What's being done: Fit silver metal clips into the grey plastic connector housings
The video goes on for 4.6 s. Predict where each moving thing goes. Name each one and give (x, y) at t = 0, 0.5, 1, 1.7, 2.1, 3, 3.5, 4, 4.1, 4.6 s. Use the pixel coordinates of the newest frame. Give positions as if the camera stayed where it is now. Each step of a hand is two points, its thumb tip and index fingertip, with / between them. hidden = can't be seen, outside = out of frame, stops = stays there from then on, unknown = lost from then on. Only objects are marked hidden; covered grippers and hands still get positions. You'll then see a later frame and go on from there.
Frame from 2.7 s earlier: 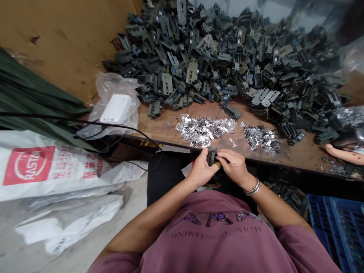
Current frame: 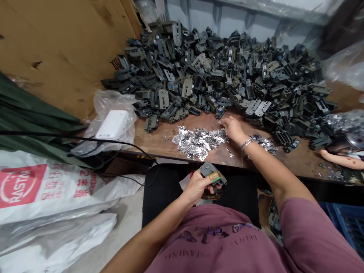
grey plastic connector housing: (212, 174) (200, 169) (199, 169) (204, 178) (210, 194) (211, 198) (212, 180) (215, 170) stops
small silver metal clip: hidden hidden hidden hidden hidden hidden (228, 150) (219, 160) (220, 158) hidden
left hand: (219, 174)/(216, 174) (207, 168)/(204, 169) (206, 170)/(202, 168) (213, 185)/(205, 173) (220, 209)/(212, 194) (215, 213)/(214, 190) (220, 177)/(219, 171) (222, 170)/(220, 161) (221, 171)/(220, 162) (220, 177)/(218, 167)
right hand: (225, 124)/(221, 123) (221, 123)/(219, 122) (223, 125)/(220, 123) (219, 175)/(217, 178) (228, 198)/(223, 200) (223, 193)/(219, 183) (230, 152)/(230, 152) (221, 160)/(222, 160) (221, 161)/(220, 159) (217, 170)/(215, 169)

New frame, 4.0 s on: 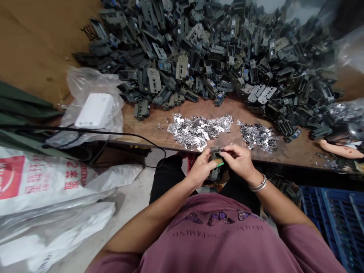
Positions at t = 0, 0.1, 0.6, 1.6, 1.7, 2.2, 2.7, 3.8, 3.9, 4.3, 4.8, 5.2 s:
grey plastic connector housing: (215, 162) (215, 163) (213, 161) (213, 168) (212, 168) (205, 169) hidden hidden hidden hidden hidden hidden
grey plastic connector housing: (267, 94) (267, 94) (267, 94) (267, 94) (267, 94) (267, 94) (267, 94) (265, 96) (264, 96) (246, 115) (212, 159) (213, 162)
left hand: (223, 161)/(220, 152) (222, 162)/(220, 154) (221, 168)/(219, 158) (216, 176)/(213, 169) (217, 178)/(213, 170) (211, 169)/(205, 177) unknown
right hand: (222, 151)/(222, 151) (222, 152)/(221, 150) (217, 161)/(215, 160) (218, 169)/(213, 167) (218, 172)/(213, 169) (219, 176)/(215, 171) (217, 178)/(213, 175) (257, 103)/(269, 93) (257, 103)/(267, 94) (243, 127)/(243, 120) (232, 144)/(234, 146) (227, 161)/(224, 164)

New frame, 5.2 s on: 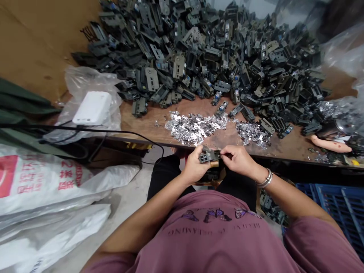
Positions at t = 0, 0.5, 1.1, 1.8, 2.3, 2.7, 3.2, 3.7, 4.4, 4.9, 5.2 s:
grey plastic connector housing: (209, 155) (204, 165) (211, 160) (201, 157) (209, 161) (203, 161) (205, 163) (207, 154) (205, 156) (205, 158) (207, 159)
small silver metal clip: hidden hidden hidden hidden hidden (222, 137) (225, 137) (212, 151) hidden hidden hidden
left hand: (219, 163)/(211, 154) (216, 174)/(210, 163) (216, 173)/(216, 158) (211, 154)/(211, 151) (215, 157)/(213, 155) (213, 156)/(210, 154) (213, 156)/(212, 151) (216, 162)/(213, 154) (214, 163)/(210, 155) (215, 167)/(212, 159) (216, 168)/(211, 162)
right hand: (222, 155)/(220, 158) (223, 166)/(217, 167) (220, 156)/(216, 153) (227, 136)/(227, 141) (225, 130)/(224, 130) (225, 140)/(223, 140) (227, 139)/(228, 143) (215, 154)/(212, 156) (215, 157)/(210, 156) (216, 159)/(213, 161) (217, 160)/(215, 163)

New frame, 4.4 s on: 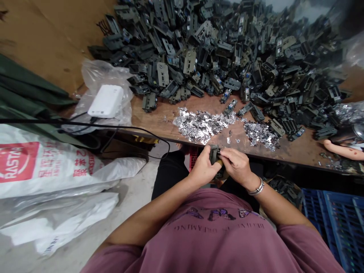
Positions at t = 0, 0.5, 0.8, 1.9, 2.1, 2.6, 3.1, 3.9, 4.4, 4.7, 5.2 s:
grey plastic connector housing: (215, 155) (216, 157) (217, 158) (217, 160) (215, 160) (210, 164) (214, 163) (211, 168) (213, 165) stops
left hand: (220, 162)/(217, 154) (222, 166)/(219, 158) (223, 167)/(218, 161) (217, 170)/(216, 164) (219, 169)/(216, 162) (224, 176)/(215, 157) (216, 174)/(219, 162) (214, 172)/(216, 162) (217, 173)/(218, 165) (217, 172)/(217, 165) (217, 174)/(215, 170)
right hand: (222, 156)/(217, 155) (223, 158)/(220, 160) (224, 159)/(222, 162) (222, 163)/(216, 161) (222, 163)/(217, 158) (221, 167)/(220, 160) (219, 167)/(214, 162) (221, 163)/(222, 159) (220, 166)/(220, 164) (218, 166)/(217, 165) (220, 169)/(216, 167)

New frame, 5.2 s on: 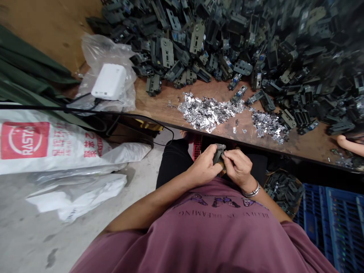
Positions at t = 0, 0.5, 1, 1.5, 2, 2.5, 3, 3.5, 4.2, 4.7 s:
grey plastic connector housing: (219, 153) (220, 155) (217, 157) (215, 156) (209, 162) (211, 160) (213, 164) (206, 165) hidden hidden
grey plastic connector housing: (288, 119) (288, 119) (288, 119) (288, 119) (288, 119) (288, 119) (288, 119) (294, 119) (251, 137) (224, 136)
left hand: (221, 163)/(219, 158) (219, 165)/(221, 160) (231, 170)/(225, 147) (223, 157)/(214, 165) (208, 142)/(217, 154) (206, 138)/(216, 142) (226, 163)/(226, 153) (214, 150)/(213, 160) (238, 138)/(242, 148) (228, 144)/(220, 136)
right hand: (225, 157)/(220, 155) (226, 159)/(221, 158) (232, 156)/(233, 144) (225, 156)/(223, 150) (222, 156)/(220, 152) (221, 156)/(219, 152) (221, 156)/(219, 153) (284, 131)/(286, 125) (249, 145)/(251, 131) (245, 132)/(243, 133)

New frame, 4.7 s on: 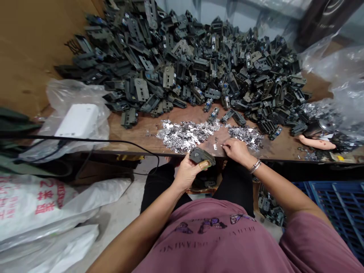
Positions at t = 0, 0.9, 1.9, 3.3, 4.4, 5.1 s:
grey plastic connector housing: (202, 157) (197, 176) (196, 177) (192, 171) (188, 175) (182, 182)
left hand: (209, 163)/(201, 156) (211, 182)/(205, 173) (210, 184)/(201, 172) (207, 174)/(203, 164) (204, 174)/(198, 176) (198, 167)/(198, 170)
right hand: (225, 147)/(224, 148) (218, 176)/(210, 178) (212, 170)/(207, 166) (205, 168)/(200, 168) (211, 171)/(206, 163) (221, 157)/(219, 154)

